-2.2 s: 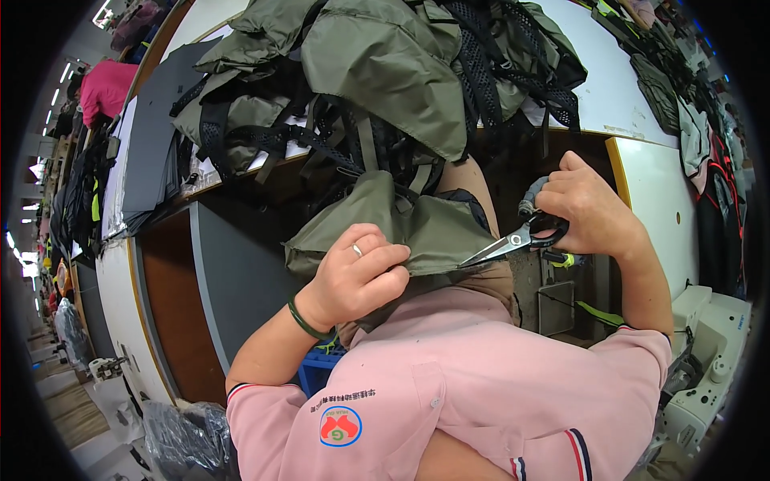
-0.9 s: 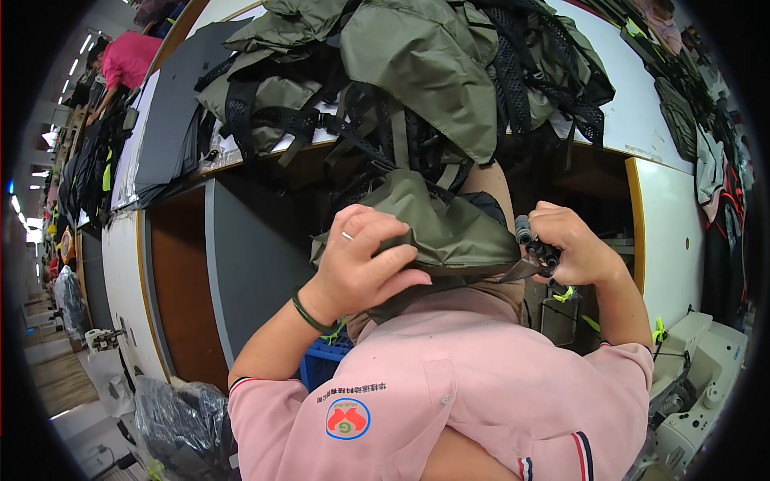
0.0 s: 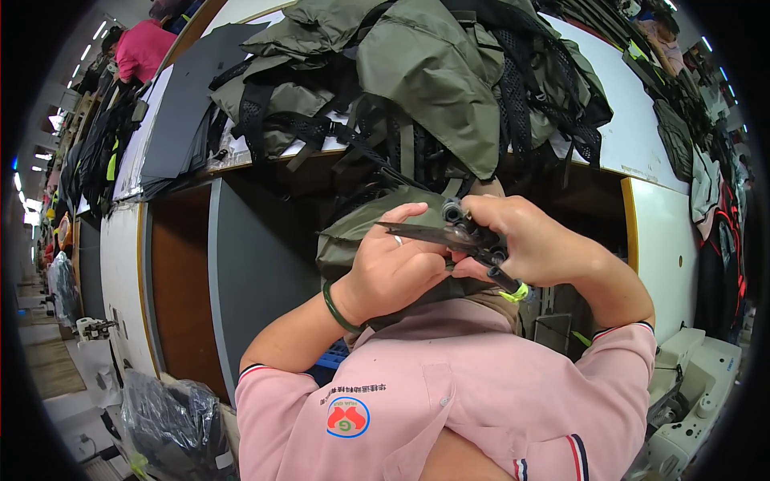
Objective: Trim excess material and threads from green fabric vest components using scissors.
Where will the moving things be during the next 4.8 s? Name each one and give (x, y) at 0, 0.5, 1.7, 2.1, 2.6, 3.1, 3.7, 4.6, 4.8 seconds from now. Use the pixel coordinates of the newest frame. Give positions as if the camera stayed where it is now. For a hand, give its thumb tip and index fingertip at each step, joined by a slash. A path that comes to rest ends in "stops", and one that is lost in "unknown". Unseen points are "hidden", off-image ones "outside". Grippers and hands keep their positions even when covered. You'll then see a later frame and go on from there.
black-handled scissors: (463, 239) (532, 223) (495, 275) (515, 256) (503, 248) (494, 244) (502, 244) stops
olive green vest piece with black straps: (391, 228) (412, 232) (434, 233) (433, 235) (427, 236) (424, 233) (427, 236) (434, 255) (433, 258)
left hand: (448, 269)/(432, 271) (447, 265)/(430, 267) (448, 267)/(433, 265) (393, 260)/(400, 257) (402, 266)/(406, 265) (404, 266)/(407, 265) (408, 261)/(411, 253) (426, 270)/(437, 256) (428, 271)/(439, 258)
right hand: (462, 274)/(473, 241) (498, 267)/(503, 241) (508, 278)/(528, 258) (523, 260)/(536, 249) (521, 263)/(540, 230) (519, 238)/(532, 221) (510, 269)/(530, 240) (514, 268)/(537, 240) (522, 263)/(542, 237)

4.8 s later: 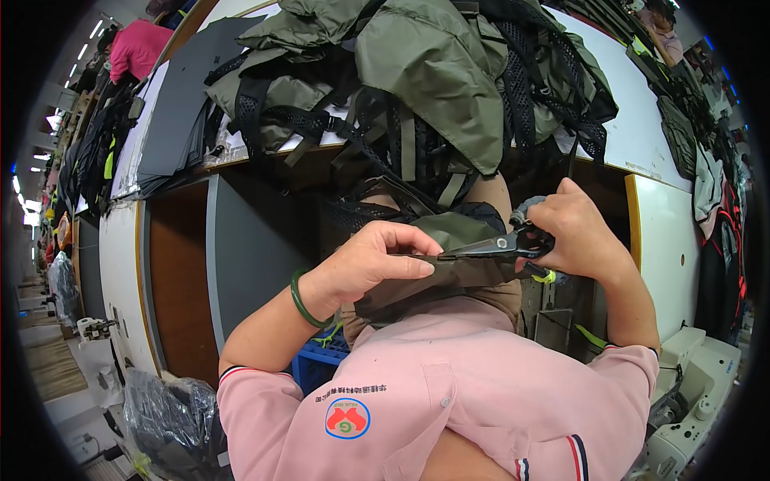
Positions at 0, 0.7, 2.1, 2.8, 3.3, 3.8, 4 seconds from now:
black-handled scissors: (504, 244) (505, 238) (509, 236) (462, 280) (508, 245) stops
olive green vest piece with black straps: (436, 257) (438, 258) (444, 258) (423, 243) (438, 243) stops
left hand: (430, 271)/(441, 257) (431, 272)/(440, 257) (436, 277)/(442, 262) (429, 274)/(430, 274) (422, 274)/(424, 278) unknown
right hand: (526, 262)/(547, 236) (524, 261)/(545, 235) (523, 265)/(544, 238) (467, 276)/(472, 257) (520, 264)/(544, 226) (533, 250)/(546, 229) (533, 244)/(546, 229)

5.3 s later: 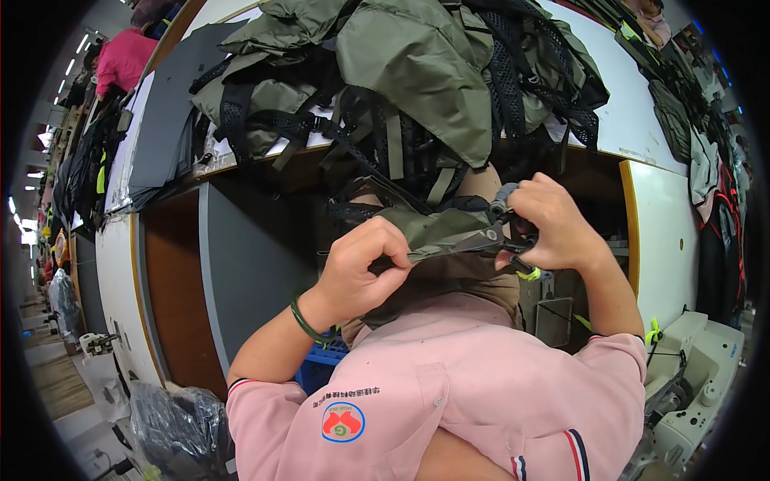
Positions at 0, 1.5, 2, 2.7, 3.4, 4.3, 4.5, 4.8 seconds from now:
black-handled scissors: (494, 234) (486, 190) (482, 214) (481, 216) (486, 225) (496, 220) (500, 224) (498, 241)
left hand: (405, 266)/(399, 263) (414, 262)/(404, 240) (419, 246)/(407, 223) (429, 242)/(415, 223) (430, 252)/(422, 235) (400, 267)/(395, 278) (400, 272)/(391, 283) (432, 276)/(445, 255)
right hand: (498, 266)/(522, 227) (467, 241)/(473, 224) (505, 210)/(522, 198) (511, 208)/(522, 201) (496, 257)/(519, 225) (488, 253)/(504, 236) (492, 254)/(506, 238) (488, 259)/(497, 243)

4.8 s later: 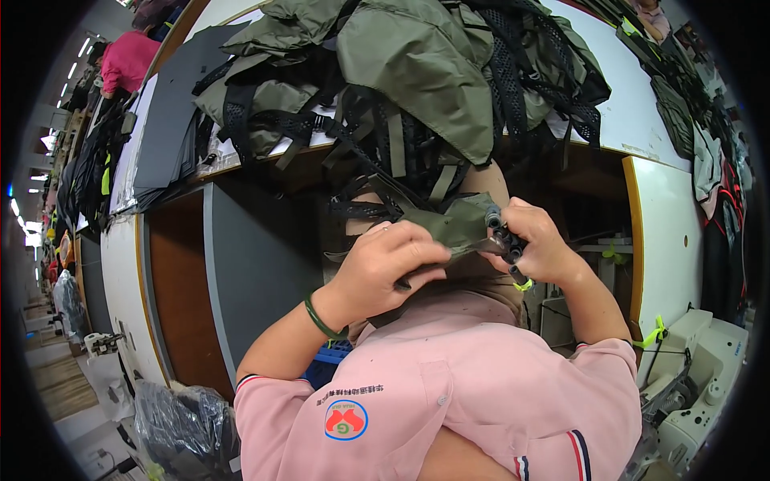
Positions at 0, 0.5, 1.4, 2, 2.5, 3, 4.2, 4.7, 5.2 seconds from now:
black-handled scissors: (500, 238) (513, 244) (513, 119) (512, 119) (517, 175) (569, 180) (549, 166) (573, 189) (553, 184)
olive green vest piece with black straps: (445, 233) (445, 238) (334, 318) hidden hidden hidden hidden hidden hidden
olive green vest piece with black straps: (417, 71) (417, 71) (418, 68) (409, 89) (431, 97) (470, 144) stops
olive green vest piece with black straps: (289, 25) (289, 25) (289, 25) (289, 25) (289, 25) (330, 4) outside (435, 33) (429, 35)
olive green vest piece with black straps: (261, 105) (261, 105) (261, 105) (261, 105) (261, 105) (261, 105) (261, 105) (261, 105) (245, 100)
left hand: (434, 273)/(446, 252) (410, 275)/(429, 274) (289, 392)/(296, 386) (342, 355)/(343, 341) (454, 117)/(446, 119) (296, 32)/(288, 38) outside (499, 111)/(510, 94) (223, 114)/(211, 127)
right hand: (491, 256)/(499, 240) (529, 238)/(545, 224) (487, 124)/(515, 123) (477, 136)/(491, 136) (484, 187)/(498, 185) (547, 169)/(548, 174) (533, 159)/(540, 161) (552, 183)/(560, 186) (535, 178)/(541, 182)

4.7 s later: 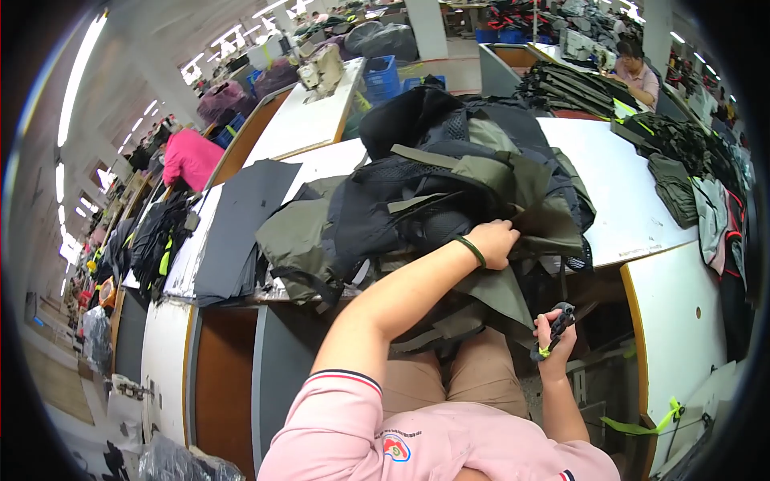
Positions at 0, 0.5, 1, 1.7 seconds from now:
black-handled scissors: (561, 320) (544, 318) (529, 321) (564, 345)
olive green vest piece with black straps: (451, 192) (440, 205) stops
olive green vest piece with black straps: (298, 240) (299, 239) (248, 216) (429, 391)
left hand: (501, 261)/(511, 243) (283, 248)/(272, 255) (195, 180)/(189, 182) (434, 413)/(439, 416)
right hand: (542, 318)/(549, 319) (529, 316)/(534, 319) (508, 324)/(517, 325) (537, 339)/(544, 335)

